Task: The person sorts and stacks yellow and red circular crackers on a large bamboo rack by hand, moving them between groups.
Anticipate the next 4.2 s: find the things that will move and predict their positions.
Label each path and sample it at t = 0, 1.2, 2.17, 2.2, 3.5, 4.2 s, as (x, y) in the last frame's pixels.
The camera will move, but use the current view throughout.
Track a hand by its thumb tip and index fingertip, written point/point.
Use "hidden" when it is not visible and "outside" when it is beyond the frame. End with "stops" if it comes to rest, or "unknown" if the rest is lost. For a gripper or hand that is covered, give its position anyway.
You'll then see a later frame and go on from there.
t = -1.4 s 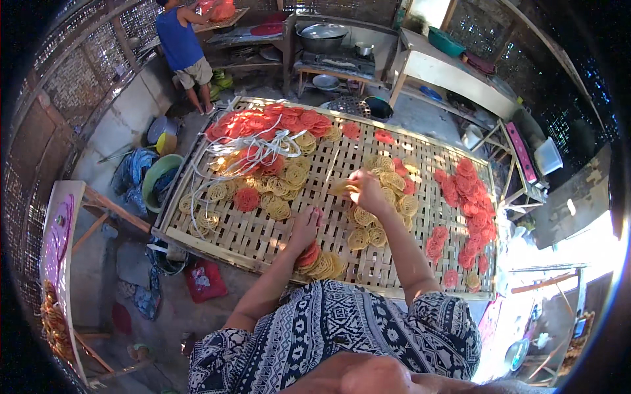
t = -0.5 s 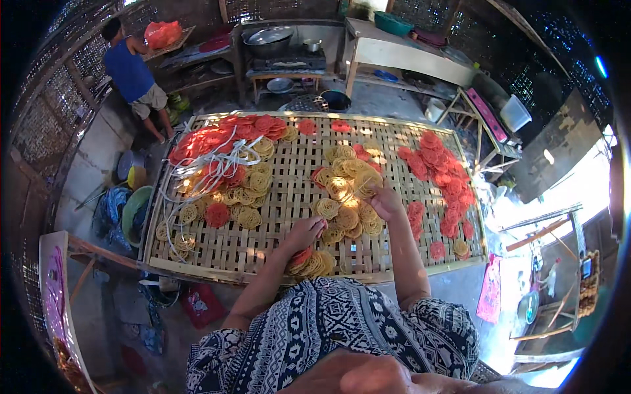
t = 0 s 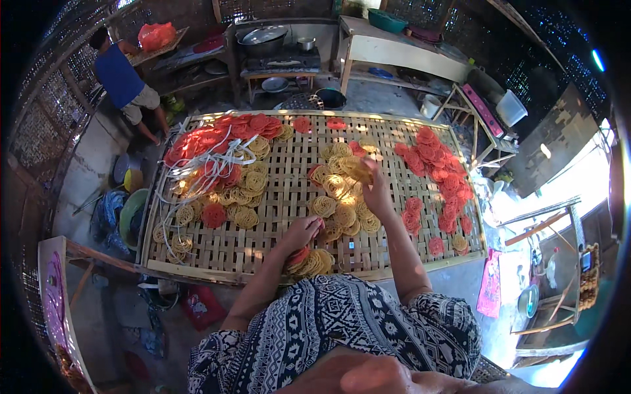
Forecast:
small bunch of yellow crackers: (356, 170) (324, 209) (321, 210) stops
right hand: (363, 184)/(367, 160) (376, 166)/(375, 166) (348, 188)/(354, 177) (350, 185)/(356, 176) (368, 172)/(370, 166) (360, 193)/(359, 185)

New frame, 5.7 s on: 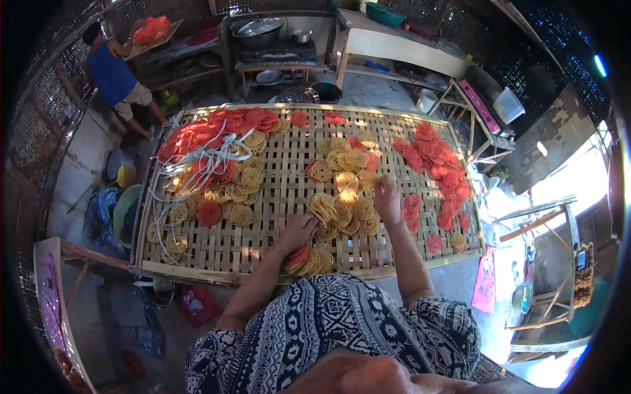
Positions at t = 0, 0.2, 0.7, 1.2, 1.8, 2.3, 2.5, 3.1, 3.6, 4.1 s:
thin bamboo threading stick: (342, 194) (345, 195) (344, 196) (342, 195) (344, 194) (347, 198) (346, 197) (328, 178) (325, 173) (327, 187)
small bunch of yellow crackers: (321, 208) (324, 209) (324, 209) (322, 209) (323, 210) (326, 210) (325, 210) (311, 192) (315, 196) (316, 199)
round red crackers: hidden hidden hidden hidden hidden hidden hidden hidden (339, 160) (330, 175)
left hand: (316, 220)/(317, 224) (320, 220)/(321, 225) (319, 220)/(322, 222) (318, 221)/(320, 224) (317, 221)/(320, 225) (318, 221)/(320, 224) (317, 222)/(319, 225) (305, 208)/(309, 213) (306, 209)/(307, 215) (307, 213)/(310, 216)
right hand: (378, 182)/(383, 182) (373, 190)/(375, 191) (370, 185)/(367, 185) (366, 187)/(365, 180) (372, 175)/(373, 174) (379, 191)/(384, 183) (379, 186)/(381, 183) (337, 173)/(336, 169) (349, 153)/(351, 152) (345, 172)/(340, 170)

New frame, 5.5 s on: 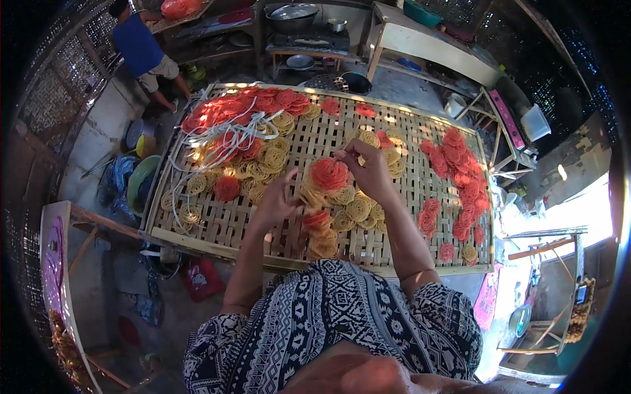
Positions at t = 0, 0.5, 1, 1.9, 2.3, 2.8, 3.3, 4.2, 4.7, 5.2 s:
string of yellow and red crackers: (317, 217) (310, 222) (315, 232) (316, 218) (317, 235) (309, 223) (314, 214) (316, 212) stops
thin bamboo threading stick: (345, 156) (325, 159) (364, 143) hidden hidden (387, 200) (386, 197) (385, 197) (386, 197) (390, 201)
round red crackers: (329, 174) (310, 179) (314, 200) (310, 189) (318, 194) (329, 200) (333, 198) (337, 200) (339, 200) (344, 203)
handful of yellow crackers: hidden hidden hidden hidden hidden (415, 175) (418, 175) (426, 174) (427, 179) (429, 173)
left hand: (305, 202)/(306, 180) (314, 186)/(306, 155) (316, 199)/(316, 176) (290, 172)/(297, 177) (328, 179)/(331, 179) (356, 224)/(355, 219) (356, 219)/(354, 216) (358, 218)/(359, 213) (359, 218)/(360, 211) (365, 220)/(367, 214)
right hand: (338, 153)/(343, 155) (314, 158)/(318, 154) (361, 139)/(360, 147) (348, 209)/(347, 190) (369, 197)/(375, 172) (415, 177)/(408, 172) (430, 175)/(418, 167) (436, 176)/(422, 168) (437, 177)/(425, 168) (431, 177)/(430, 171)

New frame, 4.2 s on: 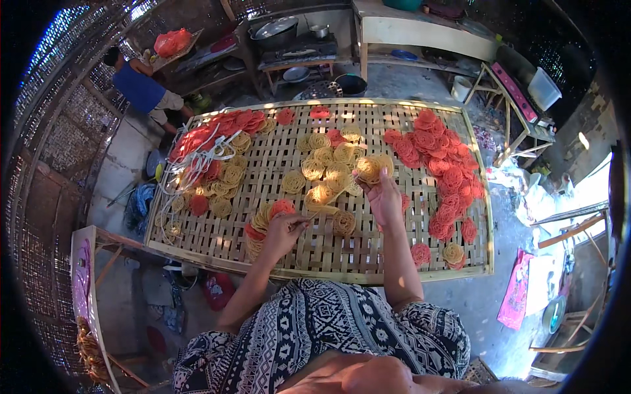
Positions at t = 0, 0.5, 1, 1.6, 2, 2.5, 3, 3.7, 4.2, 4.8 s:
thin bamboo threading stick: (334, 200) (335, 201) (336, 204) (335, 204) (316, 206) (314, 203) (318, 201) (326, 209) (322, 216) (314, 200)
handful of yellow crackers: (374, 168) (374, 175) (379, 167) (369, 171) (311, 208) (295, 223) (301, 222) (304, 225) (303, 223) (300, 219)
left hand: (306, 225)/(307, 220) (307, 224)/(308, 218) (309, 226)/(312, 220) (308, 227)/(310, 221) (298, 229)/(299, 223) (290, 234)/(286, 229) (296, 232)/(292, 227) (298, 237)/(295, 232) (296, 233)/(293, 229) (294, 232)/(291, 227)
right hand: (386, 169)/(369, 162) (384, 170)/(372, 162) (382, 171)/(382, 164) (379, 169)/(371, 162) (311, 219)/(309, 200) (351, 178)/(348, 173) (353, 177)/(353, 177) (367, 182)/(367, 181) (336, 206)/(334, 202) (347, 173)/(349, 173)

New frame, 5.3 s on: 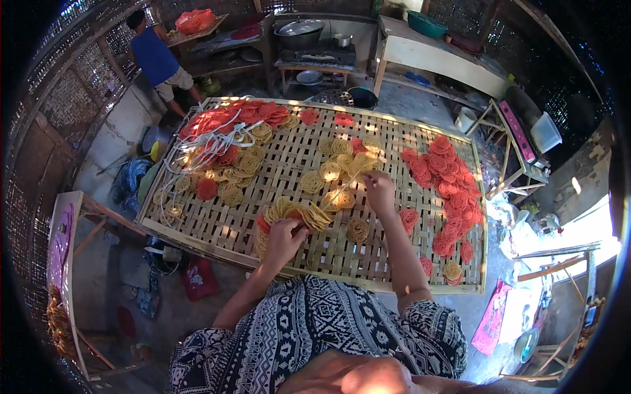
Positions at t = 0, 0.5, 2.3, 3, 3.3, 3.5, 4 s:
thin bamboo threading stick: (335, 196) (333, 199) (342, 204) (363, 206) (360, 210) stops
handful of yellow crackers: (315, 218) (315, 216) (322, 216) (336, 217) stops
handful of red crackers: hidden hidden (439, 170) (398, 184) (399, 185) (397, 185) (402, 181)
left hand: (306, 229)/(303, 225) (307, 228)/(305, 222) (305, 230)/(304, 226) (323, 232)/(322, 228) (322, 234)/(321, 229) (322, 234)/(322, 228) (318, 231)/(320, 223)
right hand: (365, 178)/(365, 173) (371, 175)/(371, 174) (438, 163)/(436, 160) (407, 186)/(403, 189) (407, 188)/(405, 189) (404, 190)/(404, 192) (412, 186)/(402, 189)

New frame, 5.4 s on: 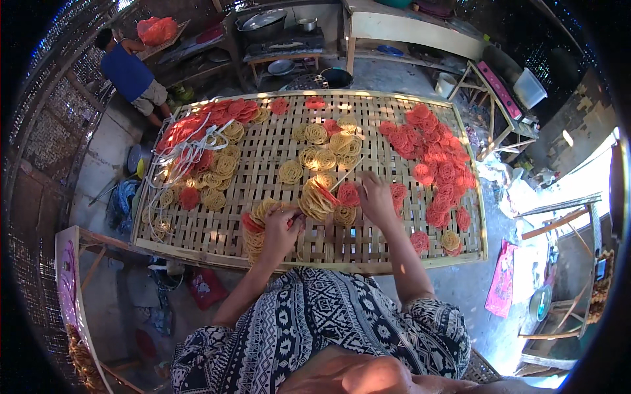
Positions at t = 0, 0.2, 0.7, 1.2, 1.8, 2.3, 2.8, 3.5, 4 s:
string of yellow and red crackers: (262, 215) (263, 215) (289, 211) (288, 222) (277, 230) (290, 225) (282, 225) (287, 224) (289, 226)
thin bamboo threading stick: (337, 184) (342, 191) (374, 176) (361, 181) (381, 156) (400, 162) (400, 165) (414, 164) (404, 164)
handful of yellow crackers: (314, 201) (318, 206) (337, 185) (335, 197) (343, 180) (361, 184) (359, 187) (378, 182) (355, 189)
handful of red crackers: (327, 195) (331, 201) (350, 183) (346, 189) (352, 172) (370, 177) (370, 181) (392, 173) (373, 184)
left hand: (302, 219)/(302, 215) (305, 221)/(303, 218) (271, 201)/(262, 185) (272, 282)/(268, 281) (208, 256)/(215, 260) (180, 227)/(182, 229) (369, 208)/(358, 165) (351, 205)/(345, 177) (367, 206)/(354, 177)
right hand: (354, 188)/(355, 181) (359, 196)/(362, 182) (363, 179)/(363, 179) (362, 177)/(360, 181) (369, 159)/(366, 161) (386, 164)/(383, 165) (386, 170)/(386, 172) (404, 164)/(399, 166) (397, 167)/(395, 170)

